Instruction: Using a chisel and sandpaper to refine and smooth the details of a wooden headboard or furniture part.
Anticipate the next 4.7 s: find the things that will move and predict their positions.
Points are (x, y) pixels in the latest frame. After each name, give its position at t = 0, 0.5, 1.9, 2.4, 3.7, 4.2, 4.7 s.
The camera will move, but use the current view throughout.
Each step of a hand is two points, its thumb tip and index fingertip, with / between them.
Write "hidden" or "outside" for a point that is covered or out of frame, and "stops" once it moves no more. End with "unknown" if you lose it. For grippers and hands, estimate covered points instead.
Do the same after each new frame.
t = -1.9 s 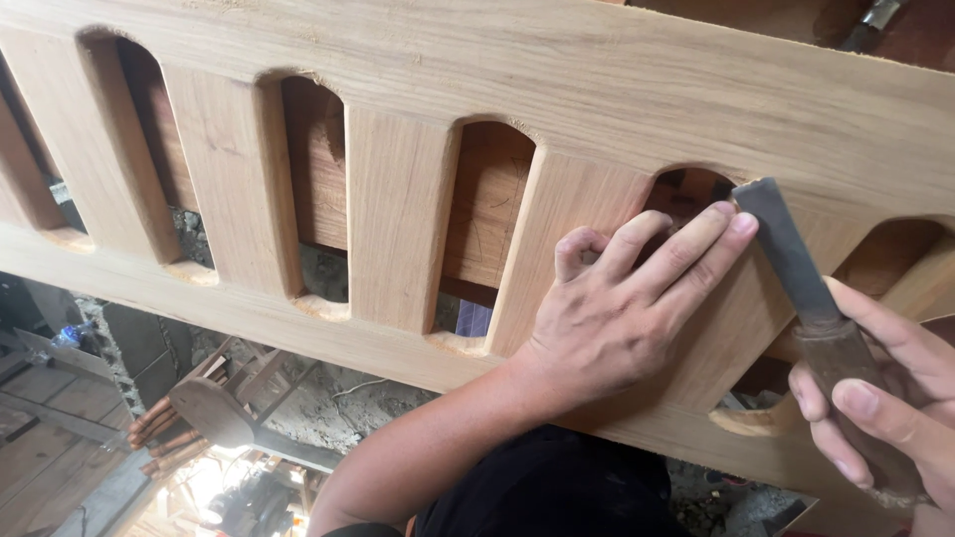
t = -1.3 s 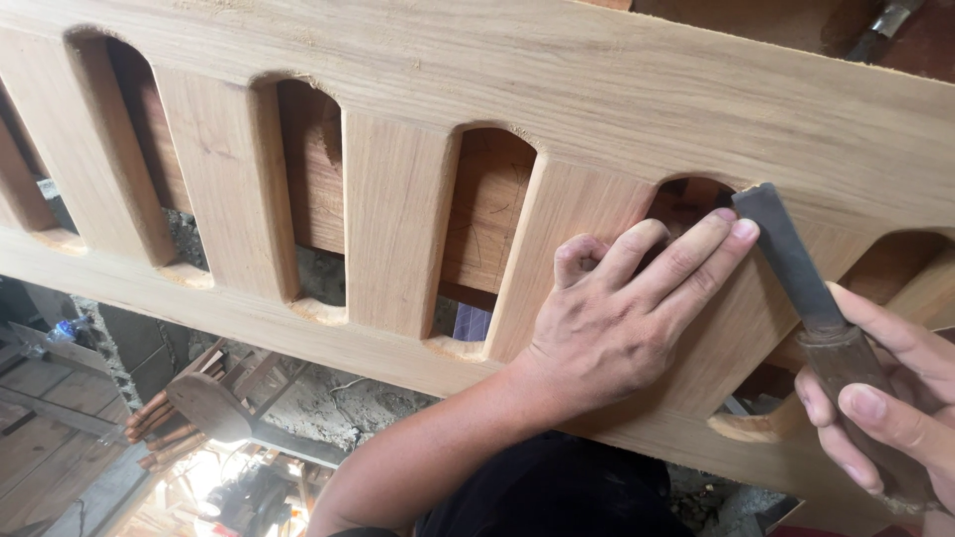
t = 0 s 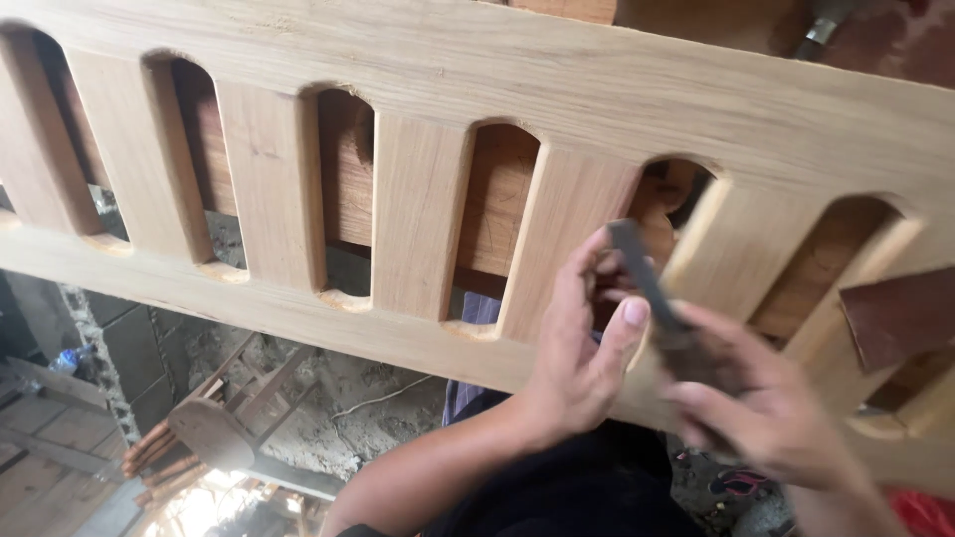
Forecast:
wood-handled chisel: (671, 331) (282, 202) (295, 176) (302, 166) (298, 172) (302, 175) (294, 175)
reddish-brown sandpaper piece: (900, 318) (901, 329) (740, 221) (719, 198) (715, 162) (759, 199) (741, 197)
left hand: (618, 287)/(607, 237) (369, 130)/(352, 113) (387, 119)/(340, 69) (382, 119)/(344, 71) (384, 123)/(339, 76) (381, 125)/(343, 79) (378, 124)/(331, 77)
right hand: (686, 396)/(673, 311) (846, 299)/(935, 289) (724, 160)/(746, 152) (683, 152)/(706, 148) (695, 127)/(726, 122) (698, 148)/(732, 135) (704, 157)/(732, 139)

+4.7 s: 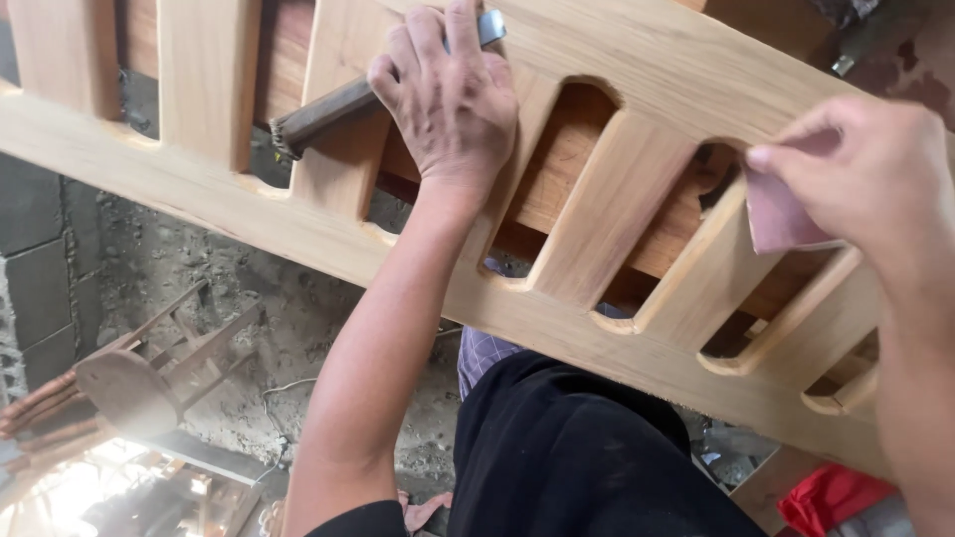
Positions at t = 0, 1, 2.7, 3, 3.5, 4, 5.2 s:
wood-handled chisel: (385, 84) (395, 85) (449, 69) (663, 100) (661, 98) (405, 268) (580, 321)
reddish-brown sandpaper piece: (794, 201) (792, 191) (921, 333) (827, 443) (828, 422) (717, 279) (849, 374)
left hand: (482, 55)/outside (485, 54)/outside (575, 61)/(567, 47) (760, 181)/(771, 96) (760, 174)/(770, 92) (508, 257)/(479, 240) (672, 284)/(663, 284)
right hand: (766, 161)/(793, 151) (758, 155)/(789, 145) (918, 312)/(934, 316) (829, 405)/(826, 401) (824, 392)/(831, 377) (729, 235)/(747, 238) (846, 333)/(898, 338)

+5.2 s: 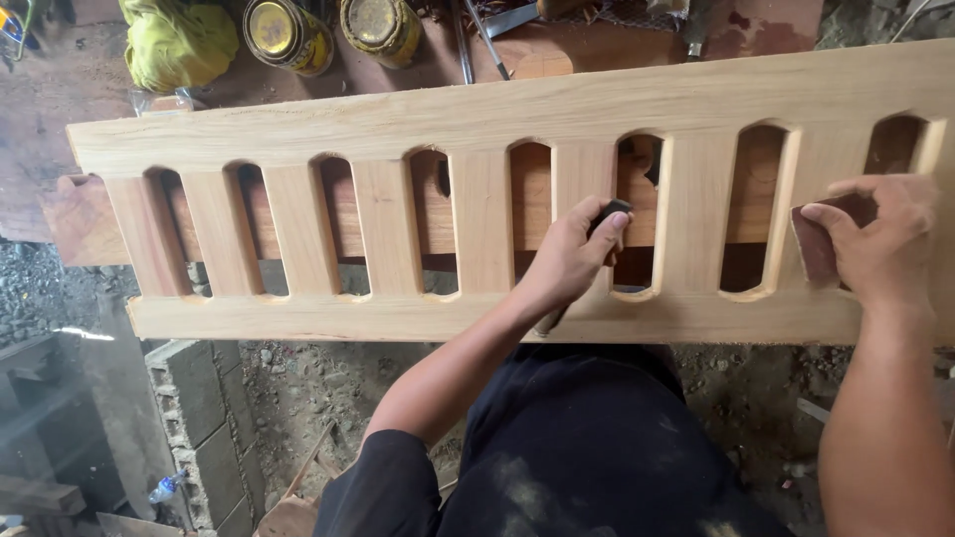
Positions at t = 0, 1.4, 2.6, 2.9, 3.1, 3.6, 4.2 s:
wood-handled chisel: (579, 268) (700, 229) (716, 227) (726, 231) (708, 246) (704, 227) (706, 225)
left hand: (621, 213)/(624, 221) (650, 207)/(660, 152) (647, 204)/(655, 148) (646, 201)/(656, 148) (637, 198)/(636, 148) (648, 210)/(658, 158) (647, 204)/(653, 155)
right hand: (811, 212)/(850, 196) (694, 250)/(704, 190) (713, 259)/(714, 192) (729, 264)/(720, 195) (714, 289)/(697, 217) (700, 251)/(704, 192) (705, 250)/(706, 192)

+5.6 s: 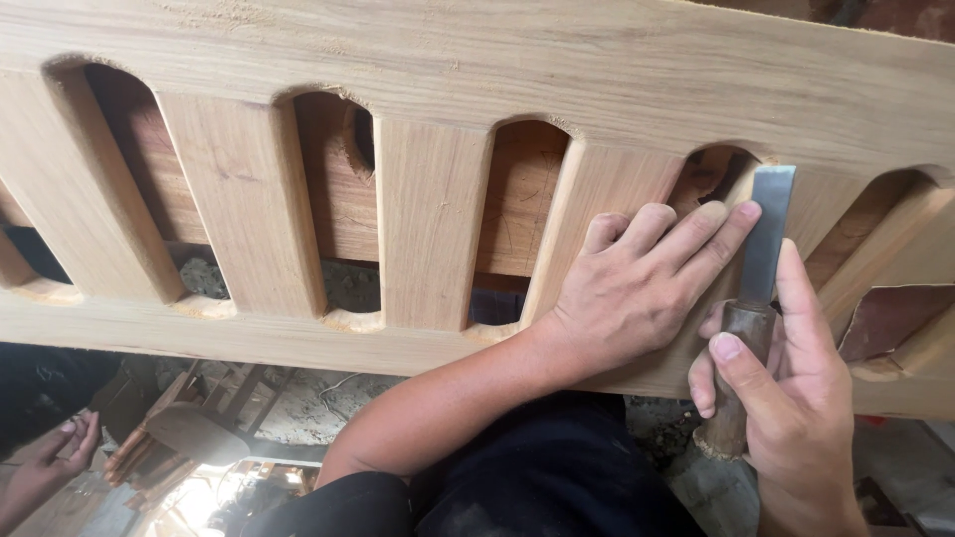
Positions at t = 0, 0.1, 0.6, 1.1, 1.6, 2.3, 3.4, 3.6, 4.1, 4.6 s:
wood-handled chisel: (749, 309) (749, 308) (763, 306) (744, 337) (727, 308) (742, 307) (759, 315) (763, 317) (669, 350) (239, 197)
reddish-brown sandpaper piece: (898, 321) (898, 321) (898, 321) (898, 321) (898, 321) (898, 321) (898, 321) (898, 321) (898, 321) (930, 319)
left hand: (708, 283)/(746, 204) (707, 282)/(748, 199) (698, 271)/(744, 199) (685, 270)/(713, 184) (705, 289)/(741, 204) (717, 297)/(743, 206) (701, 283)/(746, 210) (699, 284)/(746, 212) (681, 321)/(674, 267) (323, 125)/(291, 52)
right hand: (726, 342)/(778, 241) (724, 342)/(777, 241) (737, 348)/(784, 246) (709, 389)/(742, 285) (690, 336)/(774, 241) (701, 343)/(779, 255) (736, 356)/(783, 261) (738, 357)/(782, 260) (660, 405)/(689, 331) (919, 316)/outside

